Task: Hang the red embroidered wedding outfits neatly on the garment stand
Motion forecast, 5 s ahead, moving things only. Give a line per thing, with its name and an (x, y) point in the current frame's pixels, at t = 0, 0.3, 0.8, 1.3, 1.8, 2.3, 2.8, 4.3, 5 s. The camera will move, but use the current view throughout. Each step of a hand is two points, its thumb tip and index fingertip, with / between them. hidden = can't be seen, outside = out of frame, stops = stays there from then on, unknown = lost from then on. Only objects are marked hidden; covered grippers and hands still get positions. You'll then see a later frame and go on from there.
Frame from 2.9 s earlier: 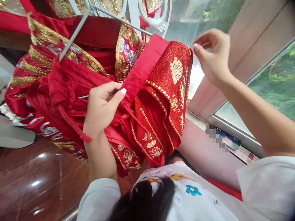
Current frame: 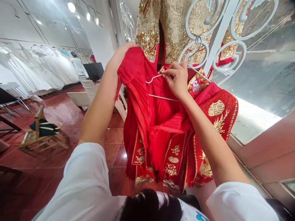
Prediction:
red embroidered pleated skirt: (171, 131) (170, 131) (176, 135) (172, 133) (169, 135) (170, 131) (171, 133) (177, 128) (173, 126)
right hand: (162, 72)/(161, 73) (165, 75)/(162, 75) (151, 94)/(158, 96) (156, 85)/(164, 92) (153, 85)/(161, 94) (162, 82)/(166, 82) (165, 87)/(165, 85) (193, 86)/(195, 79) (216, 84)/(214, 91)

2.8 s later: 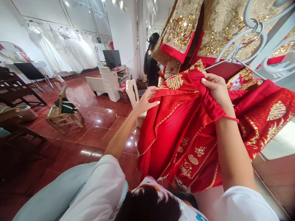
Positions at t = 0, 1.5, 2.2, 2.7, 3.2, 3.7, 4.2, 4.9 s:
red embroidered pleated skirt: (196, 132) (202, 128) (198, 125) (192, 122) (197, 126) (193, 131) (207, 130) (202, 129)
left hand: (158, 103)/(157, 91) (202, 81)/(192, 73) (189, 62)/(186, 64) unknown
right hand: (201, 82)/(200, 80) (235, 84)/(239, 77) (266, 85)/(258, 94) (259, 86)/(253, 92) (252, 93)/(256, 89) (280, 90)/(273, 92) outside (265, 90)/(261, 95)

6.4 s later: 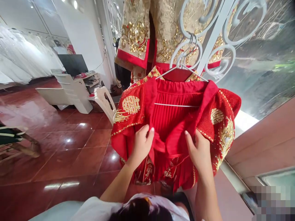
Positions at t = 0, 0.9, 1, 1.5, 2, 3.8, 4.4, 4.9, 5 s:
red embroidered pleated skirt: (173, 135) (173, 125) (172, 123) (171, 122) (164, 121) (167, 120) (165, 120) (167, 123) (167, 123)
left hand: (153, 127)/(152, 134) (161, 149)/(162, 143) (162, 147)/(163, 143) (162, 157)/(164, 159) (167, 156)/(165, 149) unknown
right hand: (185, 133)/(187, 139) (165, 161)/(164, 156) (165, 153)/(165, 150) (165, 156)/(165, 157) (170, 153)/(170, 155) (168, 136)/(164, 141) (166, 135)/(162, 140) (193, 123)/(197, 117) (193, 117)/(204, 109)

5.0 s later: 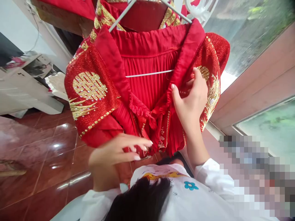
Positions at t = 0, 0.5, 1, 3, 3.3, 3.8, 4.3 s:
red embroidered pleated skirt: (147, 101) (149, 107) (152, 108) (149, 110) (153, 108) (152, 100) (155, 100)
left hand: (144, 147)/(152, 140) (119, 73)/(91, 42) (105, 80)/(93, 47) (103, 57)/(91, 32) (137, 115)/(144, 96) (150, 115)/(143, 118) (162, 132)/(162, 135)
right hand: (177, 85)/(190, 72) (172, 56)/(200, 26) (199, 54)/(198, 27) (198, 30)/(211, 26) (179, 76)/(195, 51) (158, 115)/(164, 123) (154, 128)/(156, 128)

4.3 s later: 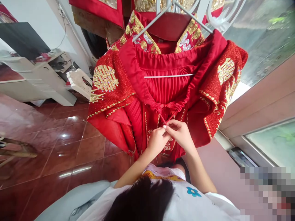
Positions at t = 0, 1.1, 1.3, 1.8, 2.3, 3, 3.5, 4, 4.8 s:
left hand: (170, 132)/(169, 135) (163, 123)/(164, 122) (163, 123)/(161, 121) (146, 115)/(145, 114) (132, 119)/(131, 131) (71, 91)/(69, 103) (115, 82)/(105, 67) (161, 93)/(158, 92) (166, 97)/(162, 89)
right hand: (163, 126)/(165, 127) (167, 120)/(166, 122) (164, 121)/(162, 122) (193, 119)/(188, 123) (191, 118)/(188, 108) (200, 107)/(201, 106) (203, 79)/(199, 72) (181, 78)/(176, 81) (176, 87)/(170, 86)

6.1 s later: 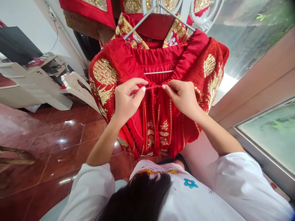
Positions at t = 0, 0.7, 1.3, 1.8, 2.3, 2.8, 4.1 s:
red embroidered pleated skirt: (157, 101) (156, 97) (160, 97) (161, 98) (161, 98) (158, 95) (158, 96)
left hand: (145, 89)/(149, 86) (119, 61)/(124, 61) (171, 55)/(163, 63) (164, 64)/(160, 70) (150, 64)/(143, 68) (141, 62)/(138, 57) (137, 46)/(143, 49)
right hand: (163, 85)/(167, 93) (182, 79)/(184, 81) (159, 52)/(160, 62) (162, 58)/(164, 69) (184, 64)/(188, 65) (186, 63)/(188, 61) (186, 33)/(186, 44)

